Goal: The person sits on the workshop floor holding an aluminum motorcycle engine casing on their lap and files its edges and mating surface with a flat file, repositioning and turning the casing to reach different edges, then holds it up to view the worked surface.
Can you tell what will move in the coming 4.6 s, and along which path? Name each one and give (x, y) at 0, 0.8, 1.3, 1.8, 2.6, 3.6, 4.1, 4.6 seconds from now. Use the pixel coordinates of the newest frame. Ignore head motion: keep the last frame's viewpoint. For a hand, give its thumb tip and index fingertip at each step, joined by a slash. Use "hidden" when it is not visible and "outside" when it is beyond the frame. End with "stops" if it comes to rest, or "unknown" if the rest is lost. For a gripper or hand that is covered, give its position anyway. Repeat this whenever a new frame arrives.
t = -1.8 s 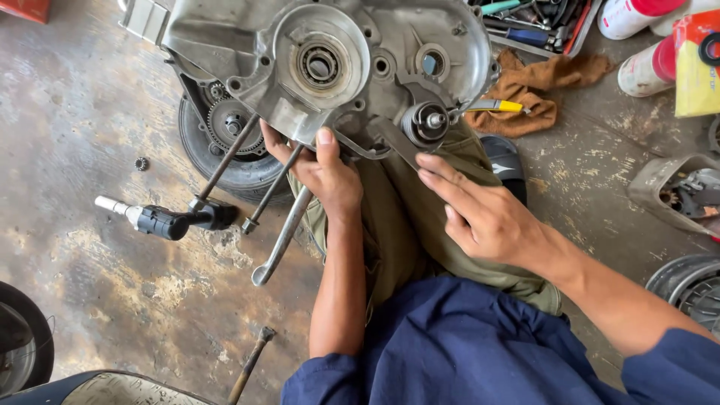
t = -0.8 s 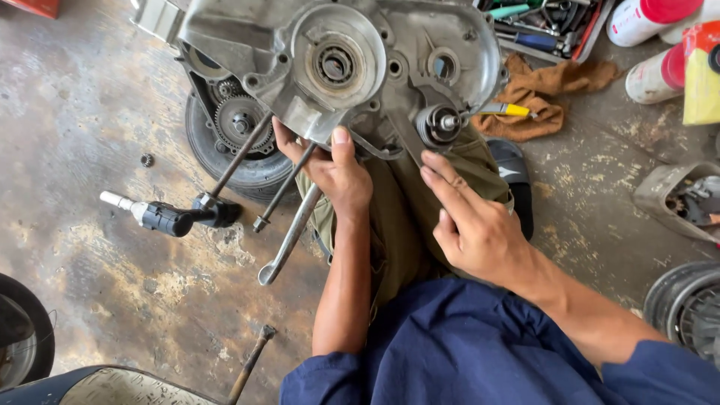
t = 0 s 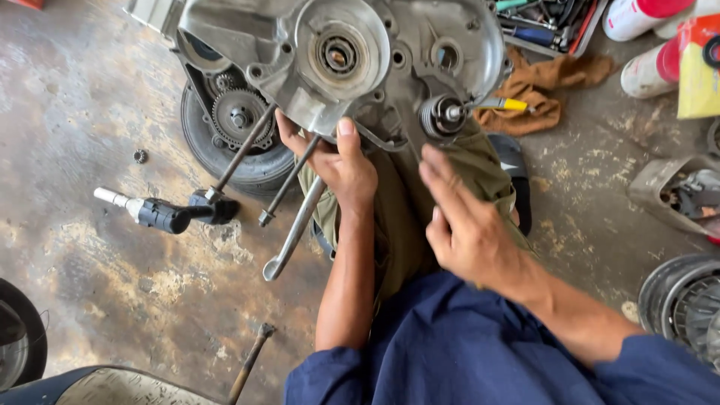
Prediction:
aluminum engine casing: (349, 52) (348, 42) (349, 50) (345, 54) (357, 58) (357, 63) (359, 66) (363, 66)
flat file with yellow handle: (425, 161) (426, 189) (506, 151) (464, 124) (537, 147) (546, 161) (521, 182) (511, 189)
left hand: (350, 122)/(280, 109) (347, 122)/(278, 108) (339, 150)/(274, 125) (336, 142)/(275, 122) (321, 142)/(279, 114) (327, 142)/(280, 113) (320, 151)/(281, 116) (323, 153)/(280, 116)
right hand: (438, 205)/(418, 159) (443, 232)/(423, 199) (487, 187)/(473, 163) (461, 164)/(422, 141) (543, 147)/(544, 130) (548, 160)/(523, 168) (490, 189)/(478, 142) (486, 188)/(470, 164)

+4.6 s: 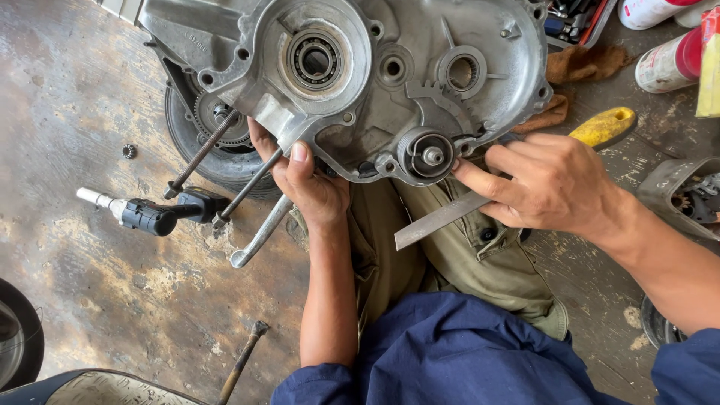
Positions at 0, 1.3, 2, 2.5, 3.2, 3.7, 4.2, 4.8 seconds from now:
flat file with yellow handle: (501, 189) (448, 223) (481, 224) (484, 218) (497, 207) (508, 190) (509, 192) (521, 190)
right hand: (476, 187)/(456, 163) (435, 232)/(403, 171) (469, 230)/(439, 188) (469, 214)/(432, 187) (478, 206)/(453, 172) (489, 191)/(460, 146) (484, 198)/(459, 144) (502, 190)/(494, 129)

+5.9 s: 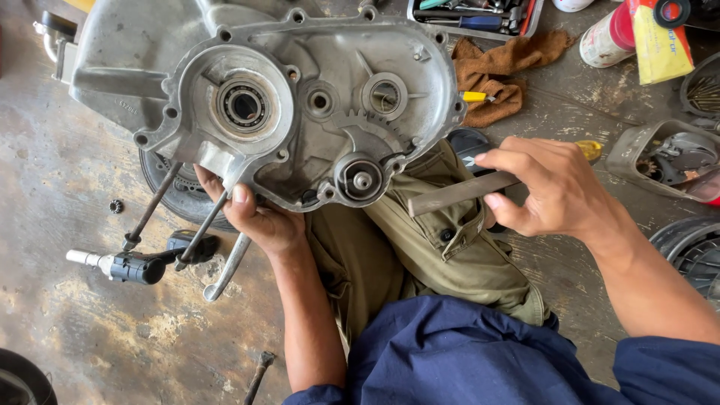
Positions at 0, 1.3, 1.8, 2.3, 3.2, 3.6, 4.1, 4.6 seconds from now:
flat file with yellow handle: (501, 180) (471, 107) (468, 108) (470, 89) (470, 109) (473, 103) (475, 108) (473, 97)
left hand: (242, 192)/(199, 150) (229, 183)/(202, 136) (240, 184)/(200, 139) (242, 181)/(201, 139) (247, 180)/(205, 141) (225, 177)/(199, 138) (238, 175)/(198, 146) (243, 177)/(199, 147)
right hand: (489, 191)/(484, 156) (490, 133)/(466, 98) (489, 136)/(464, 106) (479, 109)/(459, 85) (481, 116)/(455, 95) (473, 102)/(451, 93) (476, 109)/(458, 105) (475, 92)/(456, 87)

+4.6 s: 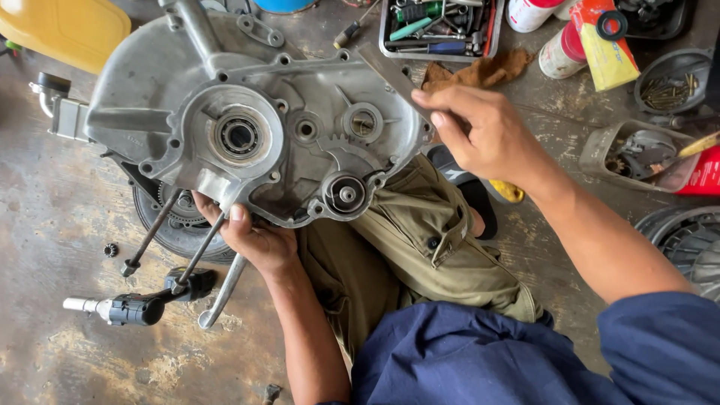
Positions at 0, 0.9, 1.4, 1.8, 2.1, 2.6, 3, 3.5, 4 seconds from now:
flat file with yellow handle: (435, 117) (424, 116) (416, 104) (416, 102) (419, 104) (430, 127) (432, 129) (416, 95) (422, 112)
right hand: (437, 113)/(419, 110) (424, 112)/(413, 105) (412, 96)/(405, 91) (418, 101)/(409, 94) (416, 94)/(408, 91) (429, 127)/(414, 115) (434, 125)/(417, 120) (416, 95)/(401, 87) (418, 109)/(409, 102)

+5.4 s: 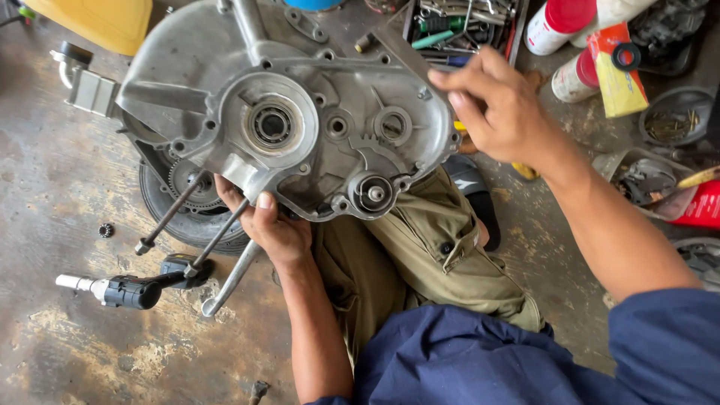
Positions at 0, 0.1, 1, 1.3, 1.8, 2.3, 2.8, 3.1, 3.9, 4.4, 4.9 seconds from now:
flat file with yellow handle: (448, 96) (453, 106) (419, 83) (417, 88) (430, 102) (422, 89) (433, 102) (433, 106) (492, 113) (510, 122) (498, 134)
left hand: (267, 201)/(221, 164) (268, 203)/(221, 164) (263, 203)/(224, 165) (263, 203)/(228, 168) (264, 204)/(222, 167) (258, 201)/(227, 164) (267, 203)/(223, 165) (266, 203)/(224, 164) (259, 201)/(226, 164) (253, 199)/(213, 172) (248, 205)/(209, 174)
right hand: (451, 92)/(432, 85) (460, 110)/(439, 94) (430, 79)/(405, 72) (432, 85)/(405, 80) (444, 99)/(426, 95) (433, 82)/(411, 80) (446, 98)/(428, 97) (445, 99)/(420, 92) (494, 106)/(475, 90) (509, 118)/(495, 92) (495, 148)/(493, 113)

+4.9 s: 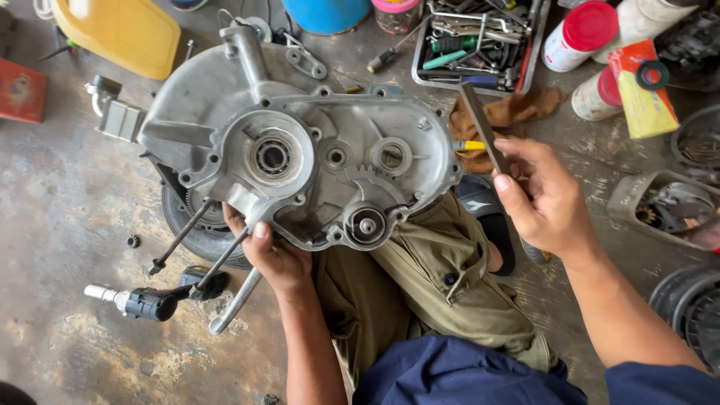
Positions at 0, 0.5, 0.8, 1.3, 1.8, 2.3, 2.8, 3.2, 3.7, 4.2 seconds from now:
aluminum engine casing: (291, 145) (296, 146) (298, 150) (302, 151) (294, 155) (291, 151) (297, 147) (336, 147) (327, 132) (325, 136)
flat file with yellow handle: (501, 169) (485, 154) (471, 161) (467, 155) (499, 129) (484, 125) (478, 185) stops
left hand: (254, 224)/(219, 192) (267, 235)/(234, 197) (271, 237)/(232, 197) (274, 242)/(233, 196) (261, 242)/(237, 192) (229, 224)/(243, 190) (261, 207)/(234, 178) (294, 209)/(255, 169) (257, 180)/(252, 148) (252, 181)/(270, 136)
right hand: (501, 177)/(500, 142) (489, 178)/(494, 138) (474, 181)/(467, 162) (471, 169)/(460, 154) (492, 137)/(485, 120) (480, 121)/(473, 101) (453, 165)/(455, 163) (449, 213)/(492, 149) (595, 140)/(546, 85) (564, 184)/(536, 131)

